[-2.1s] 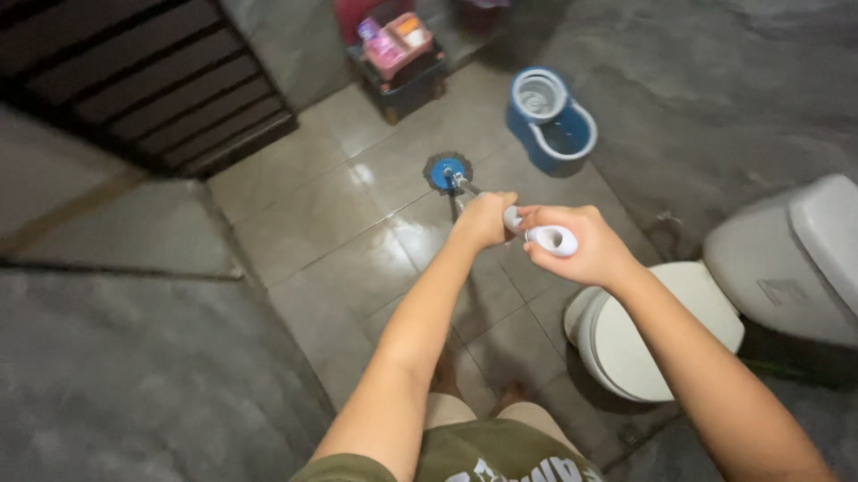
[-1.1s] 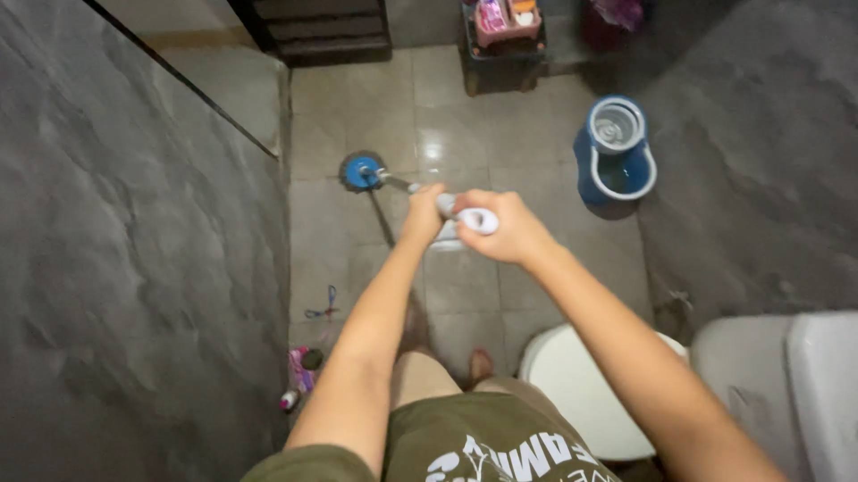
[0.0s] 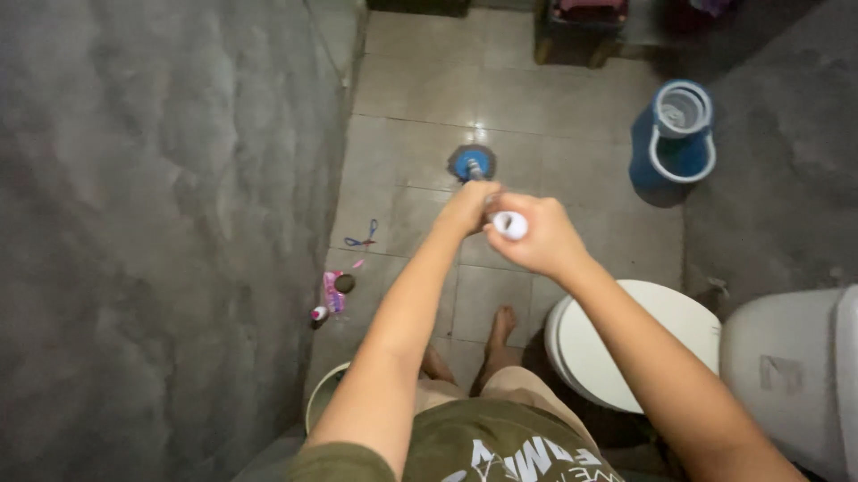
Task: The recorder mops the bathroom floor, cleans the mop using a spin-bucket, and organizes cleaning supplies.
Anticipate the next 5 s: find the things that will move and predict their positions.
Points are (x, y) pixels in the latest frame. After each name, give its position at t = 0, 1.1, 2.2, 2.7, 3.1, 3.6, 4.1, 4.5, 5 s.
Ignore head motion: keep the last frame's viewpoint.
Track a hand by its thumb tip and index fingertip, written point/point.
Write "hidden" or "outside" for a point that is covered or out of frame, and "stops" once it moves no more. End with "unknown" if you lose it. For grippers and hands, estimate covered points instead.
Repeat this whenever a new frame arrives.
spin mop with blue head and white grip: (487, 198) (408, 163) (411, 201) (489, 243) (626, 316) (765, 429) outside (638, 422) (523, 318)
left hand: (498, 213)/(500, 201) (433, 167)/(434, 150) (448, 208)/(445, 197) (521, 258)/(518, 247) (631, 331)/(642, 320) (722, 442)/(756, 441) outside (597, 450)/(613, 460) (494, 343)/(500, 348)
right hand: (489, 232)/(491, 212) (423, 165)/(423, 152) (432, 225)/(431, 208) (511, 269)/(520, 255) (673, 339)/(685, 334) outside outside (629, 442)/(648, 459) (462, 282)/(476, 300)

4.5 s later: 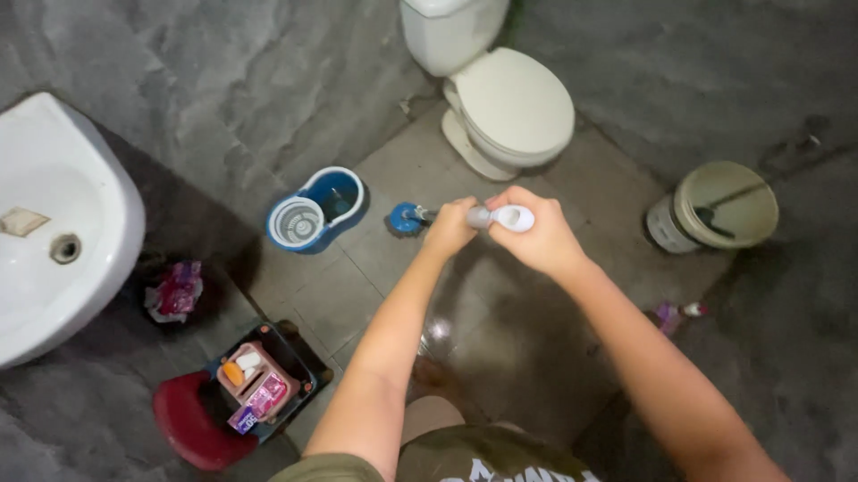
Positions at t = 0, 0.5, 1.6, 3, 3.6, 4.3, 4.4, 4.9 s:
spin mop with blue head and white grip: (456, 217) (447, 332) (402, 236) (431, 431) (281, 407) (457, 387) (488, 401) (499, 445)
left hand: (479, 222)/(477, 211) (466, 332)/(467, 325) (407, 263)/(414, 244) (459, 422)/(464, 407) (326, 396)/(326, 387) (477, 392)/(492, 380) (510, 400)/(518, 398) (511, 446)/(515, 431)
right hand: (494, 225)/(493, 210) (482, 408)/(486, 385) (402, 302)/(405, 283) outside outside/(305, 477) outside outside outside

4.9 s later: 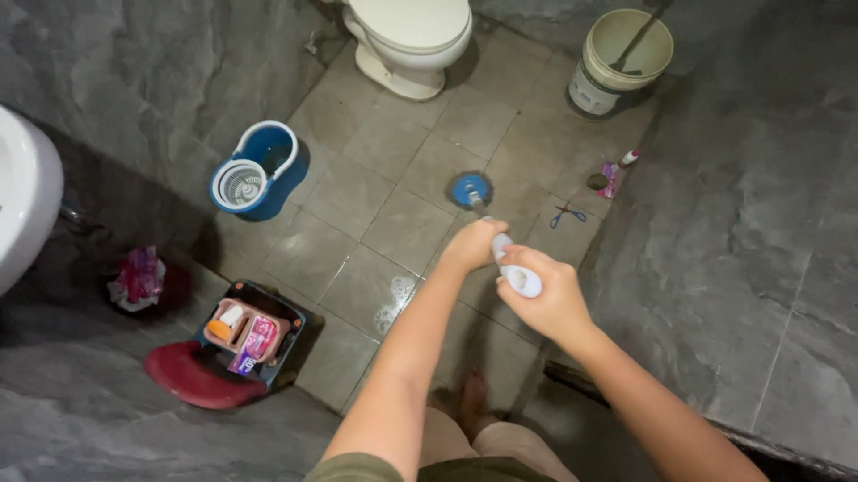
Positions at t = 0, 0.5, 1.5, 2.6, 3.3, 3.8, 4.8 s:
spin mop with blue head and white grip: (489, 225) (406, 174) (413, 154) (371, 93) (370, 89) (425, 189) (355, 103)
left hand: (504, 249)/(504, 237) (414, 221)/(415, 187) (438, 208)/(420, 166) (398, 185)/(383, 152) (394, 189)/(382, 159) (465, 214)/(467, 201) (382, 195)/(370, 163)
right hand: (503, 281)/(508, 260) (424, 223)/(425, 207) (433, 186)/(436, 168) (396, 137)/(394, 122) (398, 142)/(395, 120) (458, 215)/(459, 203) (394, 144)/(390, 141)

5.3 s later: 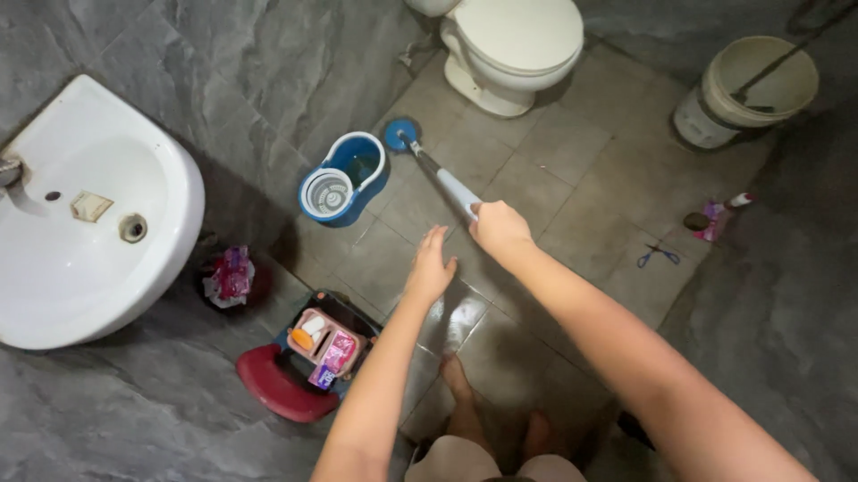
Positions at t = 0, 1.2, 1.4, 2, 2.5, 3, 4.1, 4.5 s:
spin mop with blue head and white grip: (442, 175) (556, 271) (530, 224) (554, 213) (691, 358) (651, 295) (722, 330) (757, 410)
left hand: (454, 261)/(443, 227) (570, 302)/(587, 281) (526, 289)/(532, 253) (529, 284)/(529, 246) (719, 399)/(748, 368) (649, 337)/(671, 319) (682, 381)/(707, 339) (743, 443)/(770, 437)
right hand: (476, 227)/(474, 211) (602, 347)/(606, 325) (548, 285)/(552, 273) (593, 269)/(589, 247) (786, 454)/(779, 427) (671, 373)/(678, 356) (757, 404)/(761, 395) outside

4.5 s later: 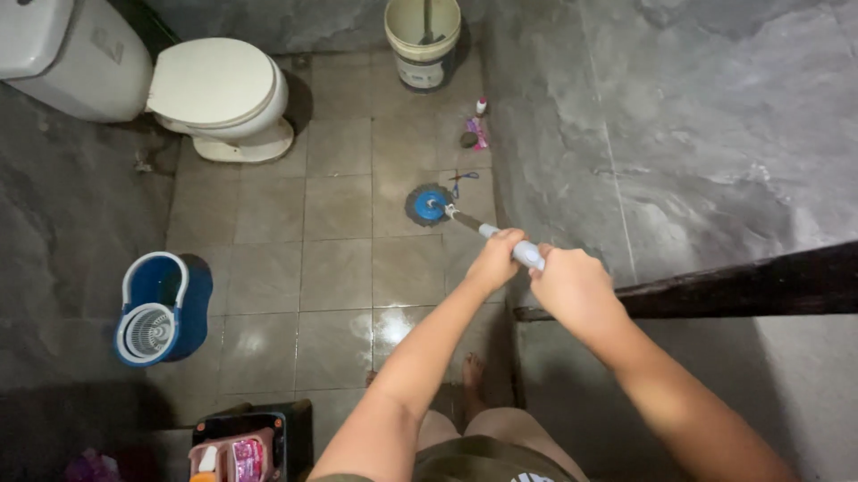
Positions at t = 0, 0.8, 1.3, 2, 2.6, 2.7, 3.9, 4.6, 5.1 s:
spin mop with blue head and white grip: (487, 232) (437, 125) (438, 144) (427, 179) (208, 161) (152, 171) outside outside outside
left hand: (518, 260)/(525, 243) (440, 208)/(436, 168) (435, 214)/(423, 176) (440, 185)/(429, 164) (223, 158)/(193, 141) (165, 163)/(129, 140) outside outside (21, 71)/outside
right hand: (535, 273)/(541, 264) (456, 166)/(462, 159) (472, 178)/(469, 168) (443, 159)/(439, 116) (182, 152)/(170, 119) (124, 151)/(108, 120) outside outside outside

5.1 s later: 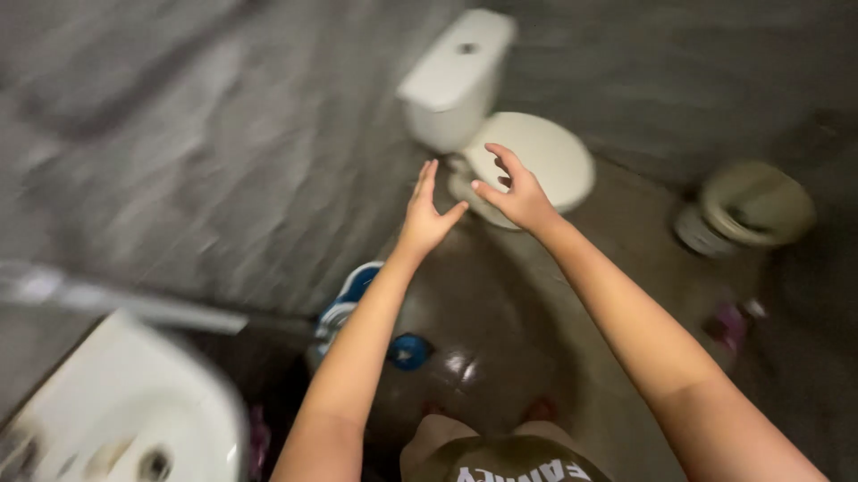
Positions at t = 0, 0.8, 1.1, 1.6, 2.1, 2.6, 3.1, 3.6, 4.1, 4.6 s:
blue-handled scissors: (647, 366) (647, 366) (647, 366) (647, 366) (647, 366) (632, 366) (664, 355) (710, 307) (767, 226) (633, 164)
dark oval scrubbing stone: (679, 316) (679, 316) (679, 316) (679, 316) (679, 316) (679, 321) (672, 315) (706, 265) (728, 182) (567, 147)
left hand: (464, 203)/(432, 157) (757, 257)/(775, 200) (774, 247)/(802, 201) (742, 264)/(765, 245) (685, 312)/(708, 304) (688, 326)/(709, 314) (689, 316)/(701, 301) (739, 256)/(747, 240) (765, 163)/(773, 144) (601, 143)/(584, 117)
right hand: (475, 187)/(488, 145) (831, 289)/outside (843, 284)/outside (784, 306)/(812, 315) (693, 348)/(713, 346) (668, 355)/(678, 352) (690, 334)/(696, 340) (753, 284)/(755, 286) (815, 198)/(813, 200) (662, 150)/(659, 150)

